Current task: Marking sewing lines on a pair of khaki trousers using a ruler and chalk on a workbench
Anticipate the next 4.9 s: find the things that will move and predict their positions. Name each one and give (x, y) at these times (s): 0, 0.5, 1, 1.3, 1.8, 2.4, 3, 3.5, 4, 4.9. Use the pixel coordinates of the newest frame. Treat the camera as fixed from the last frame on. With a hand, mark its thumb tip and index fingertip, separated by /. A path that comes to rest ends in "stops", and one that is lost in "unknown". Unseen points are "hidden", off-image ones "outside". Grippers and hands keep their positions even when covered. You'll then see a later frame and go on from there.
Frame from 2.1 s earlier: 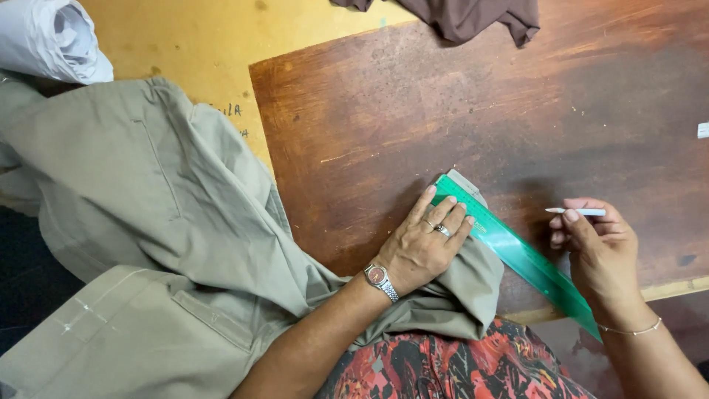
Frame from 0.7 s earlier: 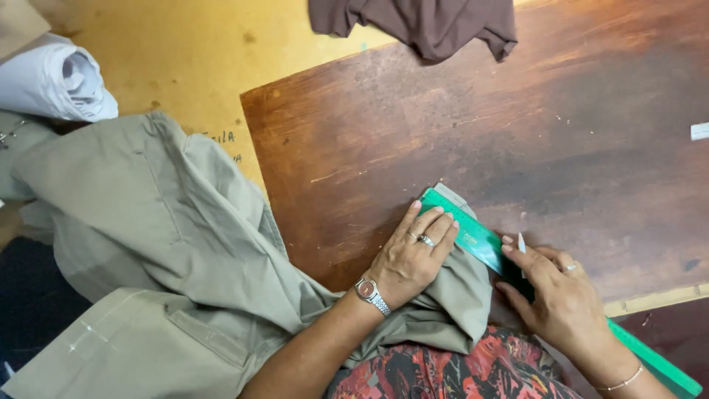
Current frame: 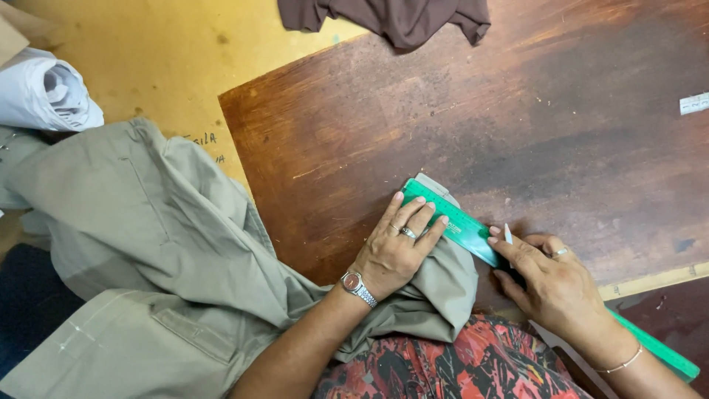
green plastic ruler: (543, 277) (520, 280) (504, 280) (503, 281) (504, 283) (549, 274) (645, 260) (593, 252) stops
white chalk pencil: (508, 237) (469, 182) (447, 177) (447, 178) (457, 169) (553, 229) (648, 221) (581, 220) (578, 226) (577, 226)
khaki garment: (172, 260) (174, 260) (174, 260) (174, 260) (174, 260) (180, 267) (177, 266) (173, 276) stops
left hand: (430, 229)/(444, 221) (426, 234)/(439, 221) (426, 234)/(437, 219) (427, 235)/(437, 219) (428, 237)/(437, 220) (448, 249)/(434, 228) (419, 303)/(424, 296) (427, 275)/(440, 264) (430, 277)/(438, 263) (437, 265)/(435, 274)
right hand: (497, 270)/(494, 237) (460, 185)/(452, 181) (443, 174)/(444, 176) (443, 176)/(442, 177) (456, 163)/(453, 166) (519, 278)/(544, 242) (611, 280)/(629, 238) (569, 266)/(565, 228) (565, 264)/(562, 229) (566, 263)/(560, 225)

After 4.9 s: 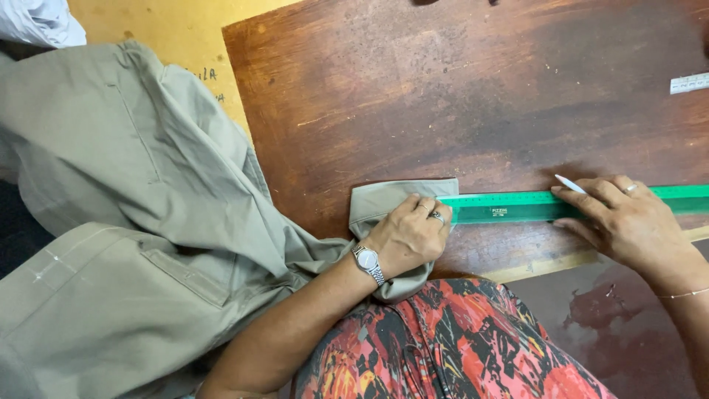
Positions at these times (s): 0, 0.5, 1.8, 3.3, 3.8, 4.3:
white chalk pencil: (572, 185) (572, 183) (464, 191) (451, 194) (450, 193) (502, 182)
right hand: (558, 221)/(557, 184) (559, 220)/(559, 185) (471, 185)/(468, 184) (456, 196)/(452, 192) (456, 196)/(452, 191) (523, 187)/(509, 192)

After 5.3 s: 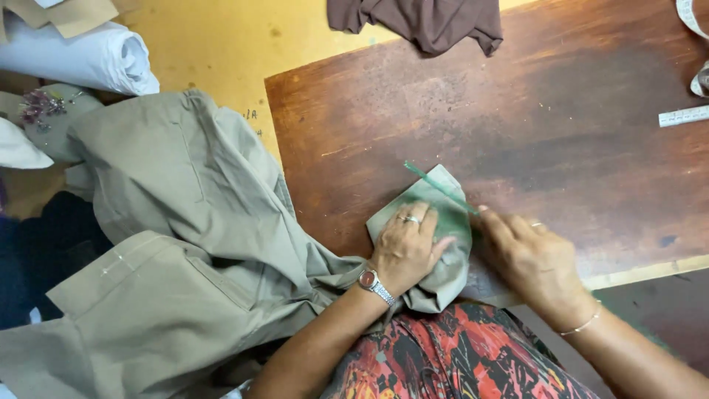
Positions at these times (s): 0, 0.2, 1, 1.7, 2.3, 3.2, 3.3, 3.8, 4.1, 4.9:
green plastic ruler: (498, 227) (489, 247) (475, 260) (469, 274) (471, 279) (467, 271) (460, 267) (465, 274) (463, 272) (463, 269)
white chalk pencil: (471, 217) (465, 219) (479, 245) (493, 257) (496, 270) (482, 241) (486, 233) (447, 192) (450, 192) (487, 232)
khaki garment: (211, 244) (213, 241) (205, 231) (203, 224) stops
left hand: (453, 241)/(434, 208) (443, 220)/(436, 195) (448, 237)/(432, 189) (445, 232)/(429, 190) (447, 238)/(430, 193) (447, 232)/(429, 189) stops
right hand: (491, 230)/(486, 216) (463, 240)/(459, 227) (488, 253)/(483, 238) (501, 264)/(491, 257) (505, 279)/(502, 265) (487, 263)/(476, 250) (480, 253)/(478, 235) (449, 204)/(451, 191) (452, 201)/(454, 187) (487, 241)/(489, 225)

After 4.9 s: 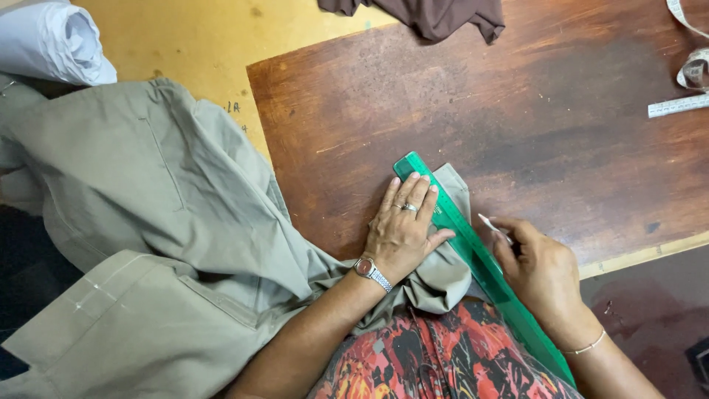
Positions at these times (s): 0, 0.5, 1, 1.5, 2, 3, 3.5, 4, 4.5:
green plastic ruler: (491, 277) (492, 277) (487, 275) (486, 275) (490, 277) (474, 121) stops
white chalk pencil: (493, 228) (478, 193) (461, 194) (467, 190) (491, 220) hidden hidden (332, 306) outside
khaki garment: (191, 238) (191, 238) (191, 238) (191, 238) (191, 238) (220, 304) (220, 272) (212, 314) (123, 212)
left hand: (456, 230)/(435, 188) (454, 231)/(447, 193) (454, 229)/(447, 193) (455, 229)/(446, 194) (455, 230)/(447, 196) (417, 276)/(411, 258) outside outside unknown
right hand: (494, 237)/(494, 222) (475, 195)/(477, 185) (458, 193)/(460, 188) (464, 189)/(466, 184) (493, 239)/(485, 229) (500, 174)/(489, 162) unknown

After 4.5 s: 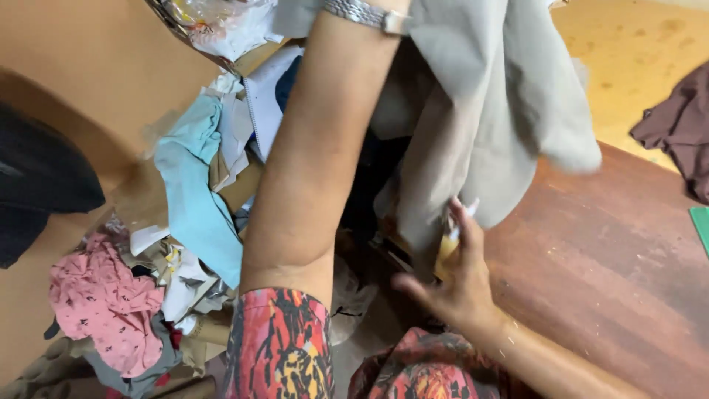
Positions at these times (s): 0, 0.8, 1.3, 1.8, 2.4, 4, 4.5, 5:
white chalk pencil: (465, 216) (685, 271) (653, 300) (608, 288) (626, 330) (612, 306) hidden hidden
khaki garment: (487, 100) (400, 161) (409, 148) (408, 137) (405, 145) (415, 143) (411, 173) (413, 121)
left hand: outside (387, 104)/(374, 104) (519, 194)/(529, 186) (585, 220)/(583, 221) (596, 222)/(595, 228) (458, 178)/(458, 149) (366, 126)/(361, 111) (331, 34)/(331, 38)
right hand: (407, 276)/(467, 205) (663, 305)/(681, 266) (644, 300)/(634, 292) (582, 282)/(581, 277) (603, 312)/(593, 317) (586, 298)/(600, 307) unknown

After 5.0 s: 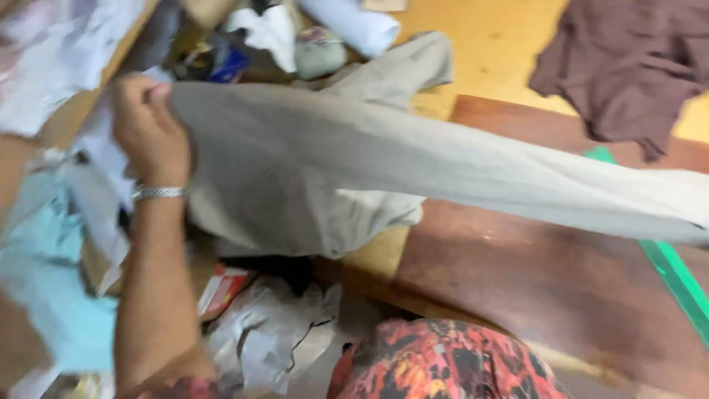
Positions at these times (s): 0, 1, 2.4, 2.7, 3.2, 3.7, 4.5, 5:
green plastic ruler: (656, 246) (656, 246) (656, 246) (656, 246) (664, 283) (658, 278) (685, 360) (665, 346)
white chalk pencil: hidden outside (566, 336) (597, 333) (655, 267) (664, 263) outside hidden
khaki garment: (316, 150) (362, 159) (350, 170) (357, 164) (348, 166) (340, 168) stops
left hand: (158, 88)/(162, 90) (623, 187)/(610, 181) (551, 247)/(550, 246) (559, 260)/(560, 253) (529, 286)/(543, 276) (529, 317)/(542, 281) (532, 318)/(534, 284) (525, 319)/(540, 274)
right hand: outside (693, 219)/(705, 191) (535, 318)/(533, 337) (584, 315)/(588, 320) (655, 259)/(669, 252) (623, 260)/(664, 258) (679, 347)/(683, 350) (648, 340)/(660, 344)

